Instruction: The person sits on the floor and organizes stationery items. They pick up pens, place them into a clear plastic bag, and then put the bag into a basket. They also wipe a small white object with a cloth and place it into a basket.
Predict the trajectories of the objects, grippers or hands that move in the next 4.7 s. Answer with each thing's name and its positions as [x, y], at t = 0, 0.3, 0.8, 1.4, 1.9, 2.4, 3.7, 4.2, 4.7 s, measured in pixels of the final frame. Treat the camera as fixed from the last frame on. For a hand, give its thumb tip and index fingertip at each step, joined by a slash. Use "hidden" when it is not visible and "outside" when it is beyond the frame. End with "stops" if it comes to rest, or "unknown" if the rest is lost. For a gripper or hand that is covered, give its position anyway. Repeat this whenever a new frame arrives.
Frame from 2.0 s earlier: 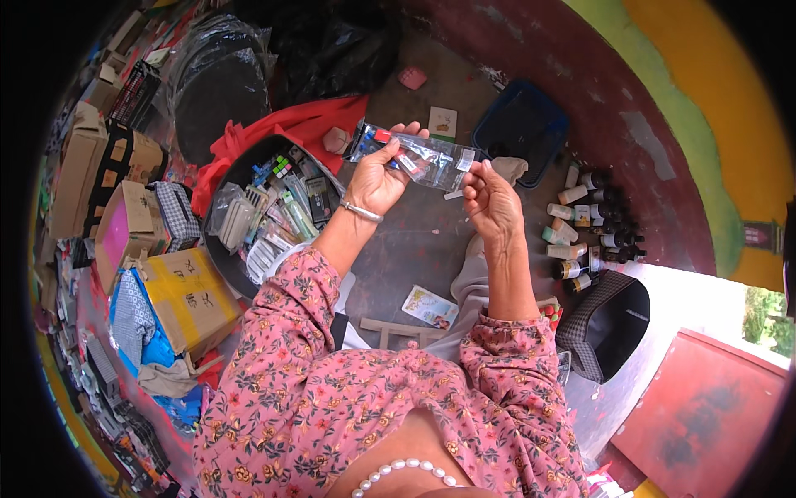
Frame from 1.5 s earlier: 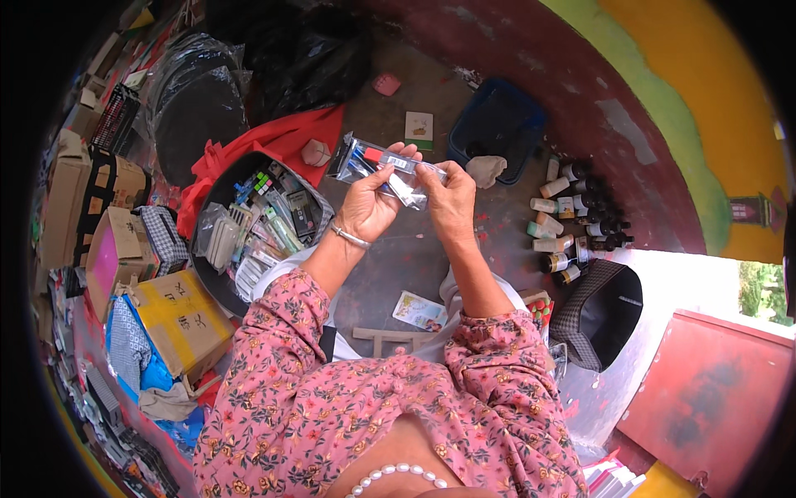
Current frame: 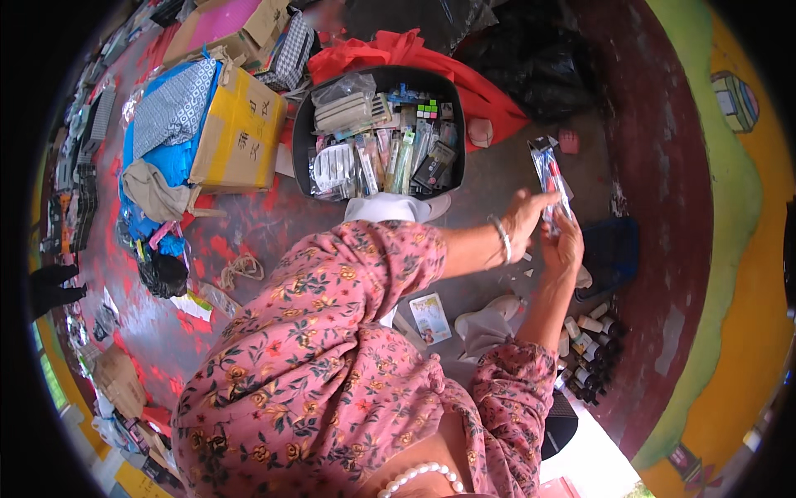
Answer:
clear packet of red and blue pens: [550, 182] [472, 164] [426, 139] hidden hidden hidden hidden hidden hidden
white cloth: [582, 276] [582, 276] [582, 276] [582, 276] [582, 276] [576, 276] [562, 223] [535, 224] [508, 250]
left hand: [556, 195]/[555, 205] [522, 209]/[511, 180] [546, 222]/[545, 197] [550, 231]/[552, 216] [555, 228]/[553, 218] [562, 251]/[559, 240] [581, 210]/[582, 209] [555, 212]/[556, 225] [532, 239]/[535, 254]
right hand: [557, 209]/[555, 203] [481, 175]/[479, 172] [426, 146]/[424, 142] [477, 183]/[469, 183] [569, 336]/[566, 333] [575, 284]/[585, 276] [593, 379]/[589, 376] [426, 410]/[420, 410] [437, 382]/[427, 374]

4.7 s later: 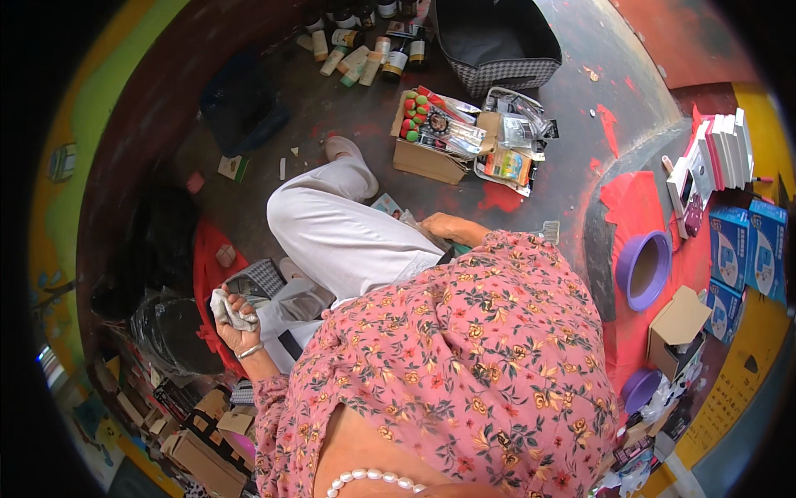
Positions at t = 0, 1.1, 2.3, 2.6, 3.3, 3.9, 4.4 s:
white cloth: [231, 310] [220, 326] [227, 313] [232, 306] [225, 278] [216, 299] [205, 314]
cardboard box of strawberry-topped pens: [438, 133] [446, 129] [407, 134] [410, 138] [390, 132] [328, 140] [268, 184]
left hand: [216, 305]/[223, 286] [210, 319]/[217, 301] [215, 308]/[222, 292] [220, 300]/[230, 286] [216, 271]/[227, 260] [210, 287]/[220, 274] [202, 302]/[210, 287]
right hand: [419, 224]/[420, 231] [487, 145]/[496, 149] [458, 146]/[461, 140] [438, 159]/[432, 148] [419, 156]/[417, 135] [365, 119]/[353, 118] [280, 137]/[268, 141]

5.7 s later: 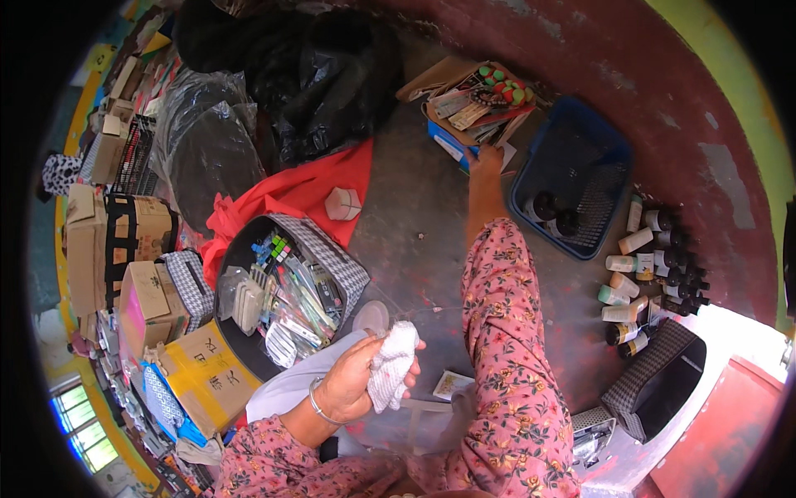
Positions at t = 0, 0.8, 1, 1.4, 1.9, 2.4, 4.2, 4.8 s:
white cloth: [393, 365] [415, 375] [411, 356] [382, 348] [396, 351] [384, 348] [411, 356] [401, 344]
white basket of packaged stationery: [592, 438] [592, 438] [592, 438] [592, 438] [583, 443] [583, 442] [569, 435] [560, 379]
left hand: [390, 338]/[418, 346] [421, 347]/[446, 350] [417, 337]/[444, 334] [390, 333]/[415, 325] [402, 333]/[426, 330] [390, 329]/[411, 327] [416, 334]/[437, 340] [408, 321]/[429, 328]
right hand: [489, 139]/[498, 142] [488, 185]/[471, 184] [549, 340]/[536, 337] [531, 444]/[529, 436] [533, 440]/[532, 433] [532, 434]/[534, 430] [524, 430]/[530, 424] [519, 415]/[530, 405]

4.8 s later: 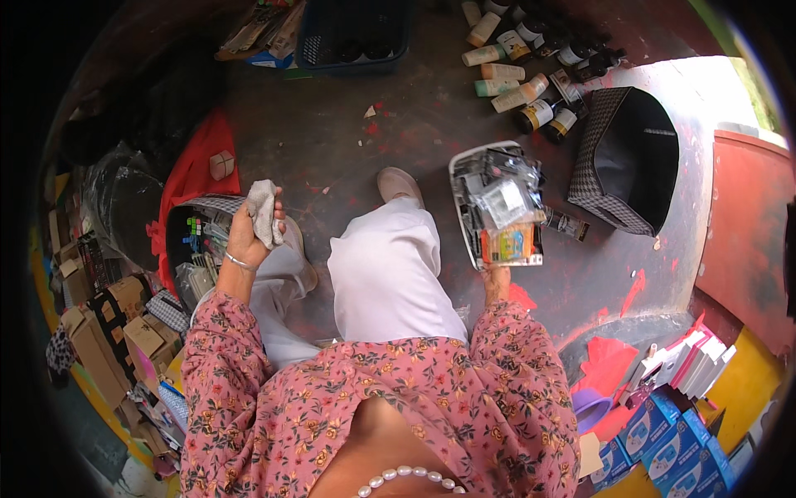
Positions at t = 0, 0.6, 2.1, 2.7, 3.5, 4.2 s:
white cloth: [264, 212] [267, 191] [240, 195] [260, 208] [280, 208] [276, 207]
white basket of packaged stationery: [500, 204] [410, 134] [276, 119] stops
bunch of clear stationery packets: hidden hidden hidden [261, 102] [262, 100] [242, 60]
left hand: [258, 190]/[279, 188] [258, 169]/[283, 165] [221, 179]/[247, 165] [249, 191]/[271, 181] [268, 189]/[289, 182] [263, 187]/[286, 182]
right hand: [487, 264]/[495, 250] [461, 175]/[458, 160] [286, 129]/[290, 130] [279, 79]/[268, 72] [256, 105]/[251, 96] [240, 58]/[245, 51]

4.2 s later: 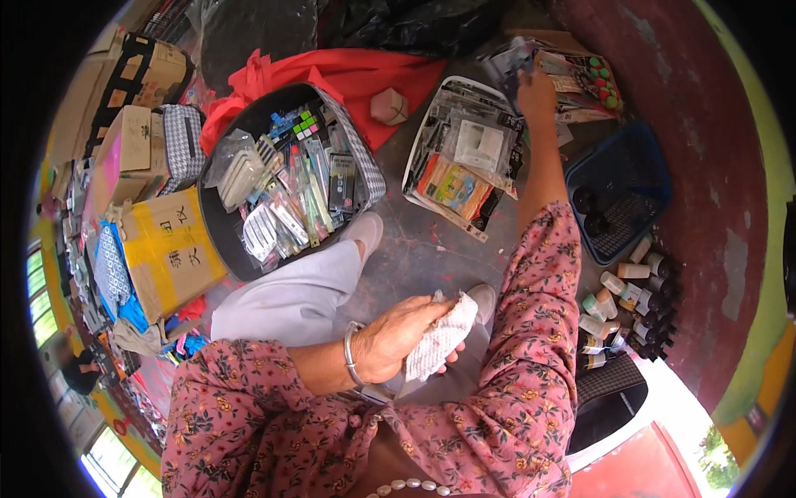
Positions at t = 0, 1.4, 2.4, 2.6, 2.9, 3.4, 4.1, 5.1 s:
white cloth: [442, 336] [449, 293] [452, 320] [454, 317] [454, 313] [450, 286] [445, 284] [462, 293]
white basket of packaged stationery: [466, 152] [466, 152] [466, 152] [466, 152] [466, 152] [481, 148] [487, 151] [512, 139]
bunch of clear stationery packets: [512, 66] [348, 171] [338, 178] stops
left hand: [448, 302]/[469, 322] [445, 243]/[471, 271] [455, 280]/[488, 306] [458, 279]/[487, 301] [460, 279]/[484, 298] [455, 255]/[478, 272] [452, 259]/[472, 276] [471, 270]/[487, 279]
right hand: [519, 70]/[526, 66] [357, 165]/[370, 160] [412, 216]/[413, 232] [453, 238]/[447, 243] [475, 224]/[472, 217] [455, 209]/[454, 201] [450, 206]/[457, 196] [464, 184]/[465, 179]

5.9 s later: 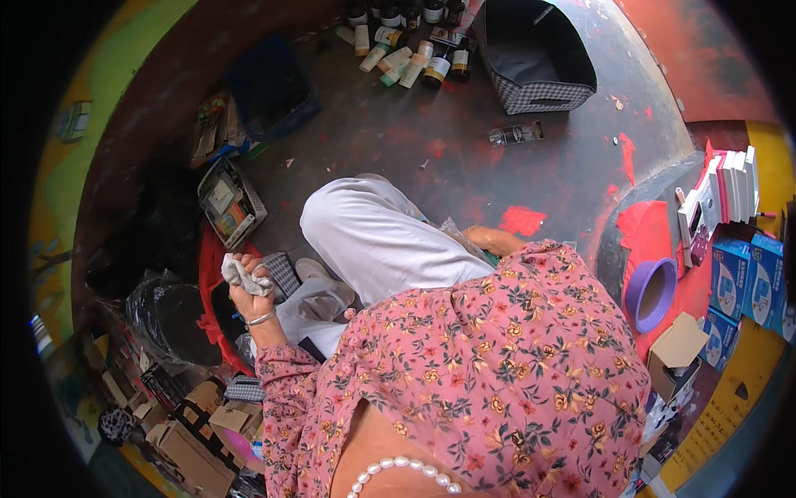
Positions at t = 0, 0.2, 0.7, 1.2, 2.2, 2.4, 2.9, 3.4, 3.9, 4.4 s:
white cloth: [245, 275] [230, 307] [255, 269] [253, 251] [244, 270] [255, 260] [249, 239] [177, 299] stops
clear pen refill packet with black label: [516, 133] [516, 133] [516, 133] [516, 133] [422, 164] [379, 145] [195, 180] [222, 311] [254, 310] [264, 319]
left hand: [229, 266]/[234, 261] [215, 296]/[220, 294] [238, 262]/[245, 257] [240, 238]/[250, 234] [231, 259]/[238, 253] [244, 247]/[254, 241] [233, 226]/[246, 225] [162, 295]/[164, 292] stops
right hand: [453, 225]/[449, 243] [445, 220]/[440, 237] [493, 161]/[503, 152] [461, 166]/[470, 153] [417, 176]/[418, 169] [389, 156]/[388, 151] [216, 171]/[217, 166] [233, 298]/[235, 298] [270, 304]/[272, 302] [267, 302]/[256, 299]

